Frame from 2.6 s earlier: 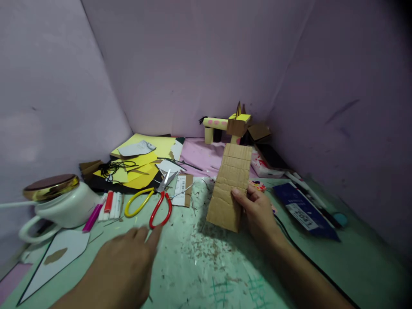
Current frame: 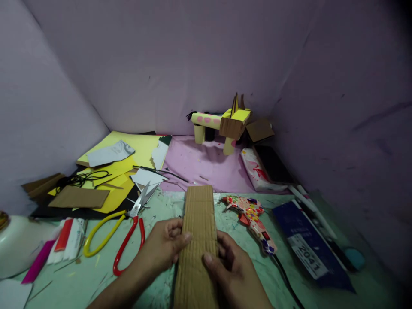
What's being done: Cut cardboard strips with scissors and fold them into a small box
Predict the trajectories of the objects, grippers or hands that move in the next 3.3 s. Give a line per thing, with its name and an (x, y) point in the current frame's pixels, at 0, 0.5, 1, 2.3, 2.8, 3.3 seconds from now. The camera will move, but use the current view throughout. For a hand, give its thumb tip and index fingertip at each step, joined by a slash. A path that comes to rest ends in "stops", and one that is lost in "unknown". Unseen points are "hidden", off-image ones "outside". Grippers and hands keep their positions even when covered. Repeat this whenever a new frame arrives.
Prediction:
cardboard strip with white and blue label: (197, 246) (201, 230) (192, 247) (227, 251) (216, 239) (207, 228)
cardboard strip with black printed text: hidden hidden hidden (188, 244) (183, 238) (182, 267)
left hand: (199, 231)/(199, 227) (190, 260)/(190, 232) (188, 248)/(186, 223) (170, 240)/(174, 227) (174, 235)/(171, 211) (160, 241)/(174, 235)
right hand: (203, 251)/(201, 234) (208, 255)/(204, 235) (217, 247)/(211, 235) (236, 252)/(241, 230) unknown

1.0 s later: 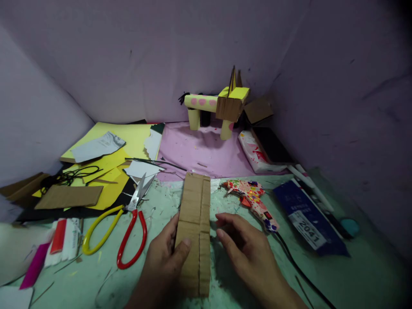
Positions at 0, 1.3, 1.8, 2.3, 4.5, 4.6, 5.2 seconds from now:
cardboard strip with white and blue label: (194, 233) (230, 233) (219, 223) (209, 214) stops
cardboard strip with black printed text: hidden (191, 231) (185, 227) (186, 255) (185, 263) (188, 269) (183, 243)
left hand: (191, 235)/(187, 211) (172, 230)/(174, 216) (175, 224)/(170, 201) (161, 232)/(176, 225) unknown
right hand: (220, 231)/(213, 220) (240, 234)/(243, 213) unknown

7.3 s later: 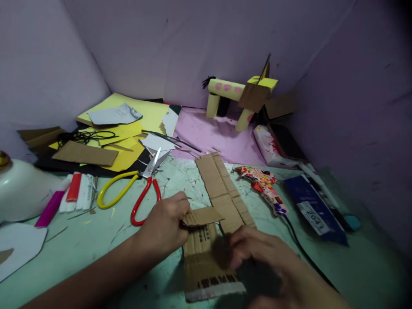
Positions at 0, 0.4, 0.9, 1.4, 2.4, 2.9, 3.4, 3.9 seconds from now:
cardboard strip with white and blue label: (223, 192) (223, 192) (223, 192) (223, 192) (220, 200) (224, 206) (237, 183) (220, 222)
cardboard strip with black printed text: (206, 251) (202, 232) (202, 232) (203, 232) (159, 170) (153, 180) (130, 167) (126, 170)
left hand: (185, 219)/(188, 227) (190, 226)/(190, 229) (190, 225)/(190, 232) (186, 224)/(196, 217) (144, 165)/(147, 156) (179, 205)/(193, 197) (149, 172)/(148, 156) (184, 221)/(200, 215)
right hand: outside/(236, 279) (212, 240)/(225, 239) (211, 227)/(222, 217) (212, 242)/(206, 225) (229, 195)/(234, 177) (225, 202)/(227, 189) (244, 214)/(232, 191) (244, 225)/(238, 209)

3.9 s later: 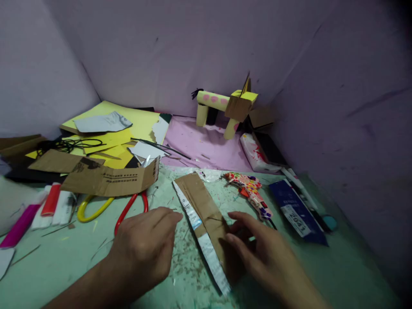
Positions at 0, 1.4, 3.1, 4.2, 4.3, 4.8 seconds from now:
cardboard strip with white and blue label: (207, 230) (200, 236) (200, 239) (196, 226) stops
left hand: (171, 231)/(187, 223) (184, 277)/(197, 262) (179, 278)/(199, 254) (187, 252)/(194, 250) (186, 255)/(196, 251) (185, 252)/(195, 247)
right hand: (232, 231)/(226, 215) (222, 277)/(203, 254) (260, 282)/(232, 256) (215, 255)/(203, 245) (215, 255)/(203, 245) (215, 253)/(205, 240)

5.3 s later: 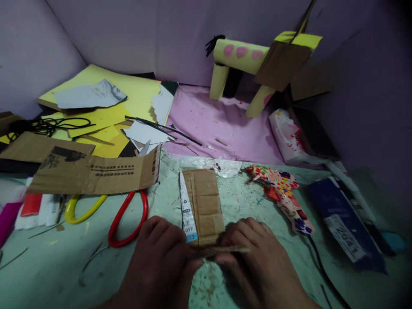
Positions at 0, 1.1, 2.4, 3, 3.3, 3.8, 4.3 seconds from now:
cardboard strip with white and blue label: (203, 225) (202, 220) (208, 241) (208, 244) (209, 245) (209, 252) (213, 267)
left hand: (191, 249)/(192, 263) (186, 255)/(186, 264) (171, 220)/(177, 205) (204, 218)/(215, 198) (209, 216)/(210, 208) (194, 213)/(189, 216) (197, 228)/(194, 238)
right hand: (220, 252)/(221, 253) (228, 255)/(223, 255) (215, 212)/(219, 197) (223, 221)/(212, 202) (221, 220)/(216, 203) (226, 218)/(219, 213) (230, 235)/(221, 229)

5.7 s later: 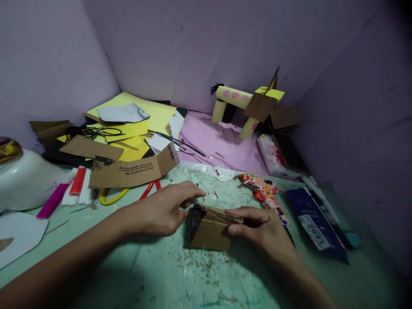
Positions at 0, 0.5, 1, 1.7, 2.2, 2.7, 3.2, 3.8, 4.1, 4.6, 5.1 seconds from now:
cardboard strip with white and blue label: (211, 228) (214, 220) (214, 224) (215, 211) (221, 213) (222, 214) (216, 210) (213, 215) (216, 205) (209, 203) (208, 203)
cardboard strip with black printed text: (133, 171) (133, 171) (133, 171) (133, 171) (133, 171) (133, 171) (133, 171) (133, 171) (133, 171) (140, 165) (142, 149)
left hand: (185, 209)/(207, 200) (205, 226)/(214, 197) (210, 220)/(223, 212) (200, 198)/(202, 186) (200, 209)/(210, 201) (200, 211)/(213, 204) (202, 202)/(212, 196) (205, 215)/(211, 196) (176, 176)/(179, 159) (136, 185)/(139, 156) (116, 202)/(159, 175)
right hand: (225, 228)/(224, 213) (226, 220)/(225, 208) (227, 221)/(222, 209) (251, 246)/(237, 178) (233, 254)/(221, 186) (233, 253)/(223, 196) (233, 238)/(232, 189) (223, 224)/(226, 218) (227, 226)/(231, 228) (224, 225)/(229, 227) (226, 227)/(226, 228)

